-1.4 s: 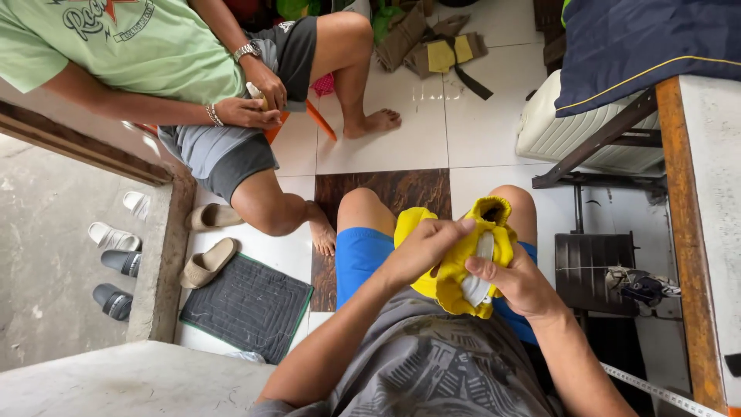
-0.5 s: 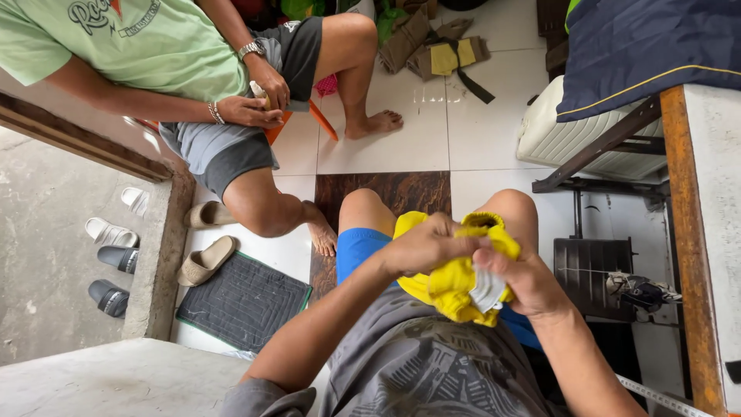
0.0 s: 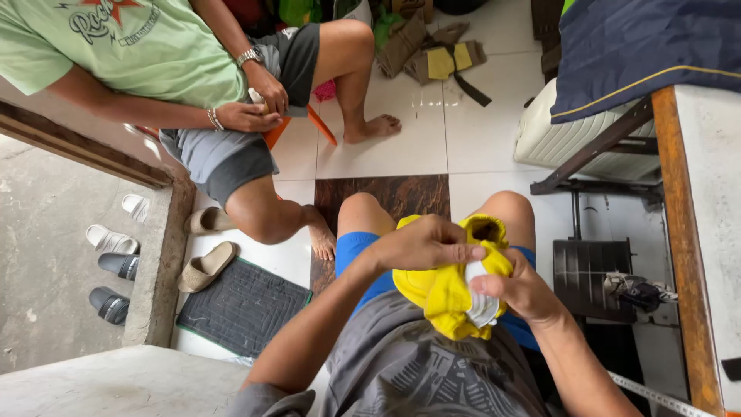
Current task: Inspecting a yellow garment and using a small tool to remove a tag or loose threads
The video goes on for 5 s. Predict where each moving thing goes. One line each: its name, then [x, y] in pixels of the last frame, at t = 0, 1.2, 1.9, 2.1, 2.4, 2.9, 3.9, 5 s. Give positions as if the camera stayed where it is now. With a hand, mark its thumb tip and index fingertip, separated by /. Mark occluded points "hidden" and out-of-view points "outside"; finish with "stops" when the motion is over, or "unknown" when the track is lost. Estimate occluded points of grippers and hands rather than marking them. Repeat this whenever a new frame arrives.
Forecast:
yellow garment with white elastic: [454, 281] [473, 254] [468, 266] [483, 253] [467, 280] [484, 246] [475, 240] [465, 270]
left hand: [481, 251]/[460, 268] [481, 207]/[480, 205] [488, 221]/[478, 229] [480, 207]/[469, 221] [495, 244]/[469, 265] [479, 203]/[482, 207] [478, 183]/[463, 217] [475, 244]/[455, 269]
right hand: [464, 294]/[468, 286] [488, 218]/[479, 225] [494, 229]/[484, 241] [521, 211]/[496, 205] [492, 265]/[512, 292] [522, 185]/[505, 203] [499, 217]/[504, 233] [481, 245]/[492, 267]

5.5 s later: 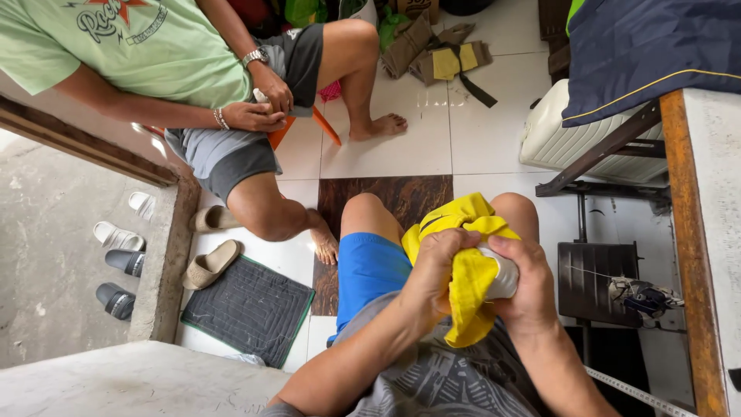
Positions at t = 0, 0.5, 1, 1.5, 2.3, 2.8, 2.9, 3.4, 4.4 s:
yellow garment with white elastic: [467, 266] [470, 251] [472, 249] [490, 208] [518, 222] [508, 230] [505, 232] [502, 239] [464, 232]
large metal scissors: outside outside outside outside outside outside outside outside [542, 310]
left hand: [482, 234]/[477, 240] [454, 228]/[466, 236] [477, 250]/[472, 253] [493, 238]/[506, 234] [524, 251]/[526, 240] [508, 243]/[508, 236] [509, 246]/[505, 240] [522, 259]/[505, 279] [524, 253]/[525, 268]
right hand: [488, 239]/[487, 253] [496, 232]/[495, 241] [490, 260]/[487, 268] [545, 209]/[520, 210] [557, 240]/[537, 235] [534, 232]/[517, 242] [517, 240]/[510, 245] [631, 264]/[629, 249] [548, 288]/[543, 301]

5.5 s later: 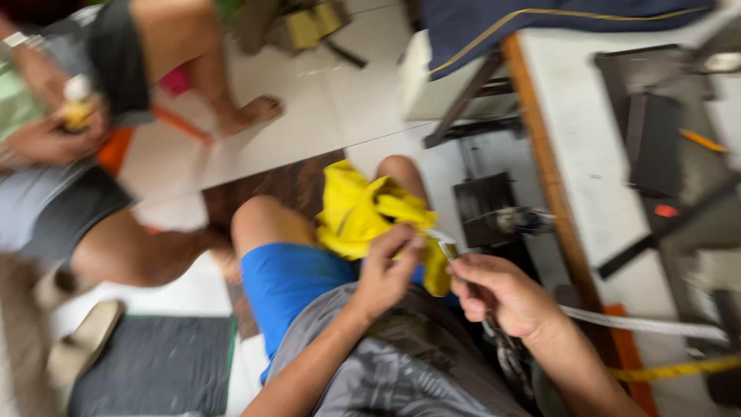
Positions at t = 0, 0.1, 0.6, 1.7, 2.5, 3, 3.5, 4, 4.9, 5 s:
yellow garment with white elastic: [376, 220] [385, 217] [380, 222] [373, 238] [380, 247] [365, 253] [379, 244] [368, 239] stops
large metal scissors: [486, 313] [525, 301] [592, 176] [586, 178] [586, 178] [586, 178] [601, 190] [566, 216] [461, 304] [460, 304]
left hand: [420, 237]/[422, 249] [409, 233]/[413, 249] [408, 230]/[407, 243] [376, 212]/[369, 239] [371, 225]/[370, 230] [381, 250]/[377, 272] [397, 250]/[381, 268] [409, 240]/[404, 260] [413, 247]/[415, 261] [414, 247]/[418, 259]
right hand: [459, 261]/[457, 275] [489, 255]/[487, 277] [593, 187]/[592, 169] [402, 216]/[384, 212] [408, 223]/[383, 221] [382, 262]/[407, 274] [571, 205]/[584, 184] [569, 208]/[548, 196] [432, 260]/[432, 267] [432, 257]/[431, 268]

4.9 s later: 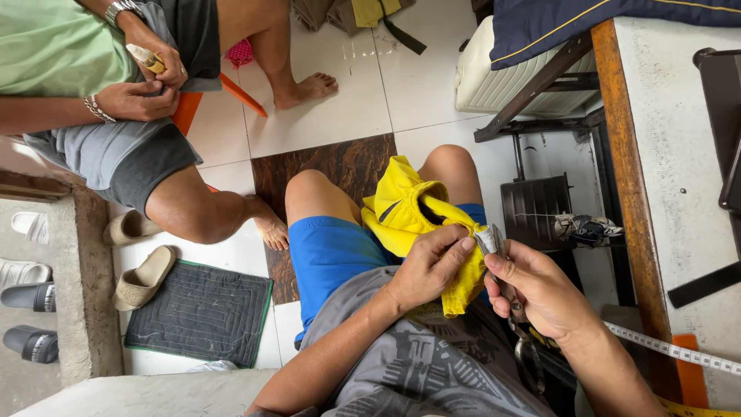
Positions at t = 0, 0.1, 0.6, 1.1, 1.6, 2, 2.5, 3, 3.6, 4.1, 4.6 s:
yellow garment with white elastic: [419, 222] [420, 223] [422, 222] [424, 224] [421, 223] [435, 229] [428, 228] [417, 230] [437, 232] [535, 194] [509, 228]
large metal scissors: [514, 306] [514, 306] [514, 317] [520, 322] [516, 321] [585, 333] [710, 210] outside stops
left hand: [472, 241]/[470, 255] [472, 241]/[474, 254] [464, 242]/[465, 255] [465, 250]/[462, 260] [464, 251]/[463, 261] [461, 253]/[448, 269] [454, 243]/[443, 263] [436, 252]/[430, 272] [447, 197]/[437, 205] [505, 163]/[468, 146] [532, 144]/[540, 143]
right hand: [487, 257]/[485, 264] [487, 254]/[483, 265] [483, 257]/[476, 273] [493, 271]/[486, 279] [483, 263]/[484, 275] [531, 280]/[535, 299] [697, 228]/[691, 207] [436, 247]/[442, 268] [473, 199]/[452, 190] [507, 282]/[516, 283] [517, 277]/[505, 279]

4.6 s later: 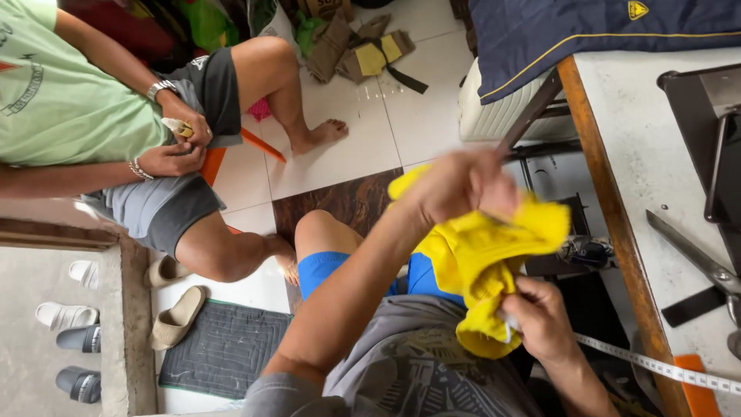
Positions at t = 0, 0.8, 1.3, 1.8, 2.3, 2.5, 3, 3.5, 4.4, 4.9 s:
yellow garment with white elastic: [486, 255] [504, 223] [466, 234] [458, 231] [452, 235] [455, 235] [457, 234] [457, 235] [454, 238] [454, 231]
left hand: [492, 178]/[498, 176] [490, 111]/[488, 124] [496, 284]/[469, 263] [454, 251]/[451, 257] [470, 273]/[451, 276] [465, 266]/[456, 273] [447, 237]/[440, 251] [455, 250]/[446, 239] [440, 250]/[443, 259] [450, 242]/[451, 246]
right hand: [505, 302]/[494, 304] [547, 304]/[555, 325] [474, 274]/[480, 288] [458, 254]/[462, 284] [458, 277]/[470, 302] [455, 261]/[462, 295] [447, 265]/[460, 291] [444, 259]/[447, 269] [463, 284]/[470, 291] [451, 256]/[454, 276]

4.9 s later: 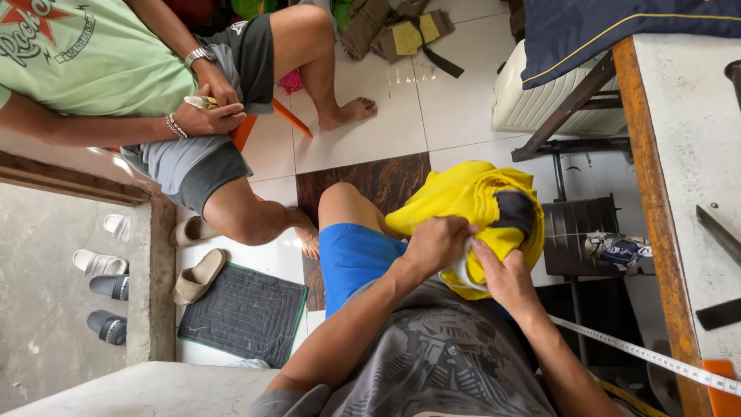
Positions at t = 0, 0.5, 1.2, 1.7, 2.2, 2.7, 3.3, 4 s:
yellow garment with white elastic: [477, 217] [478, 225] [476, 227] [477, 223] [477, 222] [473, 225] [479, 244] [483, 238]
left hand: [471, 227]/[472, 233] [482, 237]/[472, 229] [464, 231]/[464, 238] [470, 228]/[464, 234] [471, 242]/[471, 242] [471, 246]/[461, 258] [403, 202]/[416, 228] [467, 224]/[460, 236]
right hand: [471, 241]/[472, 262] [460, 259]/[473, 273] [497, 276]/[508, 296] [474, 246]/[481, 276] [474, 242]/[484, 277] [465, 253]/[474, 273] [462, 270]/[471, 280] [459, 260]/[468, 269]

